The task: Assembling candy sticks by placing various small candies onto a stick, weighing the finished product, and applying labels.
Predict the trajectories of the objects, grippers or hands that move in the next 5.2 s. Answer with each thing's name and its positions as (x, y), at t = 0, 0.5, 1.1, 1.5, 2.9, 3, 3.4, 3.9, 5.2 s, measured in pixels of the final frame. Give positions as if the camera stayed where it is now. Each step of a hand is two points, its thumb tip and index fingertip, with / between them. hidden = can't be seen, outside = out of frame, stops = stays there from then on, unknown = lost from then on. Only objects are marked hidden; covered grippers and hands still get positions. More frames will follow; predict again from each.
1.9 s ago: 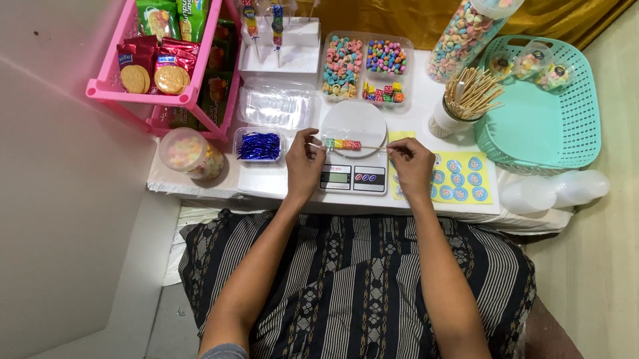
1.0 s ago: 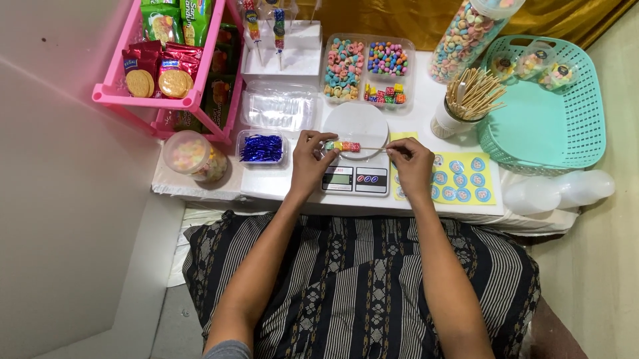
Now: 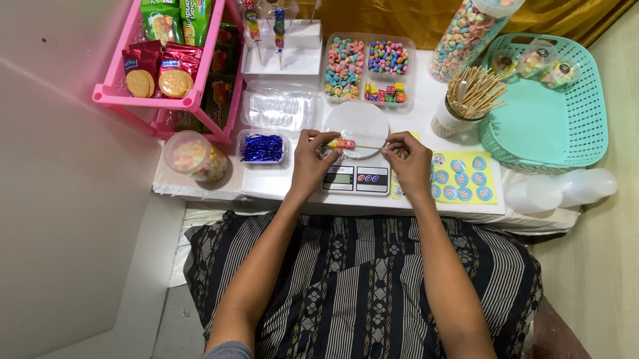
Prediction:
left hand: (340, 152)/(339, 135) (344, 161)/(335, 124) (356, 157)/(360, 147) (358, 153)/(360, 149) (358, 155)/(359, 152) (358, 156)/(360, 152) (358, 159)/(359, 152) (357, 160)/(359, 153) (361, 161)/(370, 153)
right hand: (382, 153)/(386, 142) (363, 157)/(368, 145) (359, 155)/(359, 151) (360, 152)/(361, 150) (359, 157)/(358, 154) (360, 155)/(358, 153) (360, 157)/(359, 154) stops

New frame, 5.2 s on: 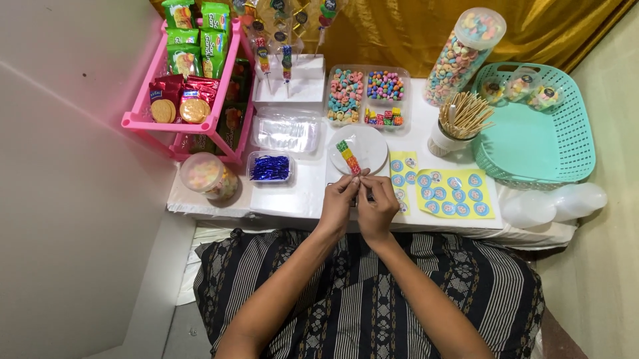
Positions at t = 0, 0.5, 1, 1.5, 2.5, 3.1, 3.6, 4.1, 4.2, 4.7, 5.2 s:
rainbow candy stick in clear wrapper: (349, 160) (348, 161) (358, 166) (371, 172) (382, 183) (388, 191) (380, 189) (370, 171) (370, 170) (370, 169) (362, 160)
left hand: (360, 181)/(368, 174) (355, 179)/(360, 178) (362, 182)/(366, 189) (367, 189)/(372, 193) (369, 199)/(372, 207) (371, 204)/(370, 212) (371, 201)/(372, 209) (364, 188)/(365, 191) (363, 188)/(365, 192) (364, 185)/(366, 192) (365, 183)/(368, 186)
right hand: (362, 176)/(359, 178) (359, 186)/(355, 182) (360, 182)/(360, 179) (378, 173)/(375, 177) (388, 165)/(387, 167) (396, 178)/(392, 173) (383, 168)/(381, 156) (278, 167)/(273, 166) (276, 165)/(271, 165) (280, 158)/(276, 160) (301, 147)/(299, 146)

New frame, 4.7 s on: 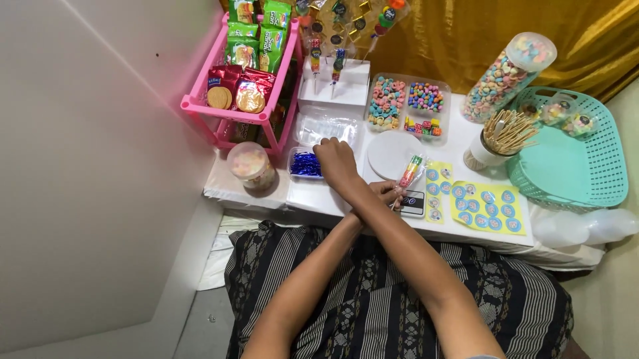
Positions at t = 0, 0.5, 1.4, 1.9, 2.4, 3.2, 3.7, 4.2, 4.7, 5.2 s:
rainbow candy stick in clear wrapper: (409, 174) (406, 164) (410, 166) (411, 168) (415, 170) (416, 171) (430, 175) (425, 197) (423, 198) (419, 198)
blue metallic twist tie: hidden (335, 143) (370, 127) (422, 185) (405, 185) (408, 189) (407, 190) (418, 194) stops
left hand: (402, 189)/(403, 195) (407, 186)/(409, 189) (400, 186)/(406, 186) (402, 185)/(405, 190) (400, 186)/(399, 179) (402, 185)/(399, 181) (407, 195)/(406, 189) (418, 206)/(418, 200) (414, 204)/(416, 195) (412, 202)/(412, 192)
right hand: (326, 153)/(320, 155) (352, 144)/(349, 143) (383, 135)/(380, 131) (433, 193)/(427, 188) (420, 192)/(414, 188) (418, 196)/(412, 190) (418, 194)/(409, 195) (418, 187)/(418, 191) (415, 190)/(416, 193) (412, 191)/(413, 194)

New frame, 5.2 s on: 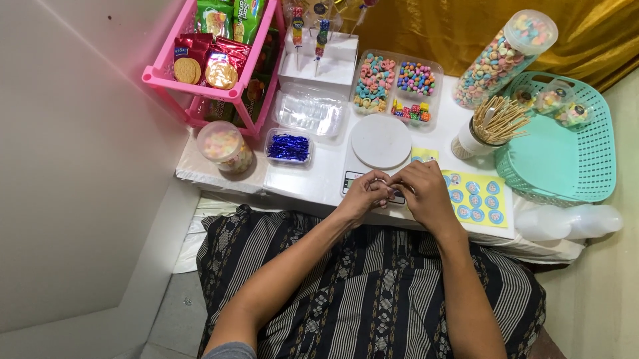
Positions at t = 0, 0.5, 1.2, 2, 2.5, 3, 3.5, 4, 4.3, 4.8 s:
rainbow candy stick in clear wrapper: (397, 189) (399, 185) (407, 192) (435, 233) (420, 193) (390, 157) (386, 156) (382, 155) stops
blue metallic twist tie: (392, 184) (389, 183) (402, 191) (414, 221) (396, 198) (379, 175) (375, 173) stops
left hand: (391, 193)/(391, 182) (389, 186)/(389, 178) (395, 200)/(400, 196) (408, 224)/(410, 227) (394, 197)/(397, 196) (373, 172)/(373, 170) (369, 171)/(370, 171) stops
right hand: (390, 182)/(390, 185) (394, 182)/(394, 186) (398, 177)/(399, 179) (410, 213)/(410, 217) (399, 193)/(398, 195) (386, 181)/(379, 174) (379, 173)/(380, 180) (377, 171)/(377, 178) (379, 171)/(379, 179) (383, 174)/(378, 172)

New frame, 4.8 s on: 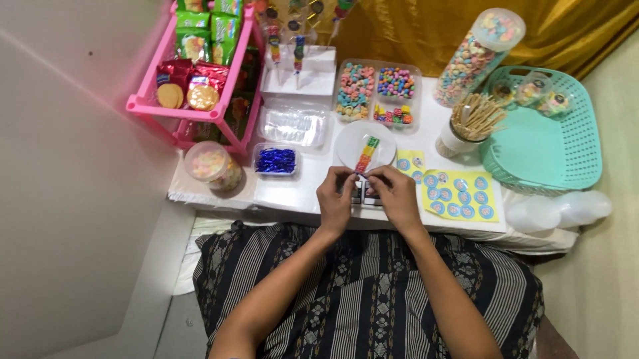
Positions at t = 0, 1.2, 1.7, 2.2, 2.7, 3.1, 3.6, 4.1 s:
rainbow candy stick in clear wrapper: (366, 157) hidden hidden (416, 229) (409, 211) (385, 174) (371, 161) (370, 159)
blue metallic twist tie: (359, 175) hidden (383, 197) (396, 222) (389, 204) (372, 188) (363, 179) (363, 177)
left hand: (355, 173)/(354, 174) (375, 194)/(375, 186) (380, 205)/(383, 199) (387, 219)/(388, 226) (386, 204)/(392, 208) (373, 187)/(374, 184) (362, 180)/(362, 179) (363, 179)/(362, 176)
right hand: (369, 178)/(364, 176) (373, 178)/(372, 184) (387, 192)/(387, 194) (397, 216)/(399, 217) (393, 202)/(391, 204) (375, 185)/(380, 188) (367, 183)/(366, 184) (367, 179)/(364, 176)

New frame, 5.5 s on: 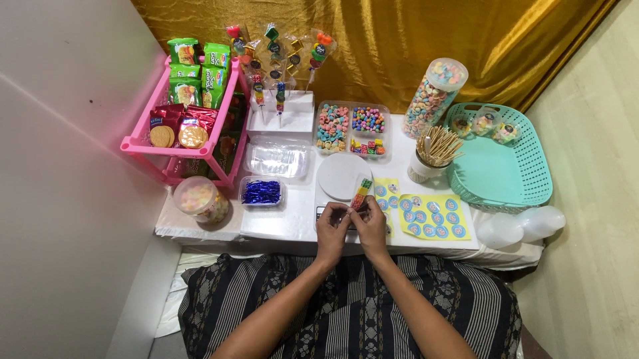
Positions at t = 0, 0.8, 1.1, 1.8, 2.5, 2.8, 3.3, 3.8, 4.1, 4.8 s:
left hand: (353, 214)/(351, 212) (348, 210)/(353, 207) (347, 209)/(350, 205) (342, 205)/(349, 194) (351, 209)/(354, 191) (352, 209)/(354, 195) (352, 209)/(353, 193) (352, 207)/(349, 185) (350, 207)/(345, 183) (346, 209)/(346, 185)
right hand: (346, 209)/(354, 208) (353, 203)/(363, 182) (360, 199)/(362, 182) (361, 200)/(355, 194) (360, 199)/(353, 196) (361, 198)/(354, 196) (362, 198)/(355, 193) (407, 191)/(404, 187) (426, 197)/(422, 194) (421, 208)/(420, 200)

